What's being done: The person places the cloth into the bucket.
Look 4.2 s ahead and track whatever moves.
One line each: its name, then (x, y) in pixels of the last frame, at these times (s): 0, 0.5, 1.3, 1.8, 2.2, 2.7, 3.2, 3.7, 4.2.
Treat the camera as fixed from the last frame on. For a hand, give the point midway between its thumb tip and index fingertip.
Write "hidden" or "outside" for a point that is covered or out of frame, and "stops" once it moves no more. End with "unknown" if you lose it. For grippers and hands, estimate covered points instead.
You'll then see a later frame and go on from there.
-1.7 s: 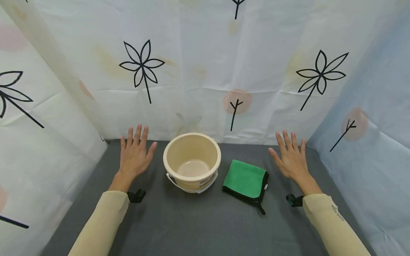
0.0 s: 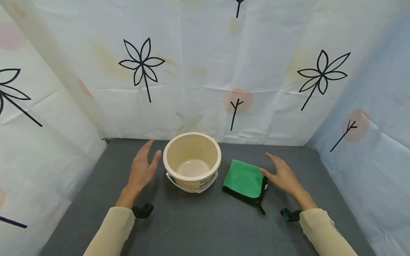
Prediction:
green cloth with black trim: (245, 181) (246, 180) (245, 180) (245, 178) (247, 165) (242, 140) (214, 134) (198, 148) (197, 160)
left hand: (155, 146) (166, 150) stops
right hand: (264, 162) (260, 171) (257, 175) (257, 171) (259, 160) (256, 134) (227, 125) (205, 136) (206, 141)

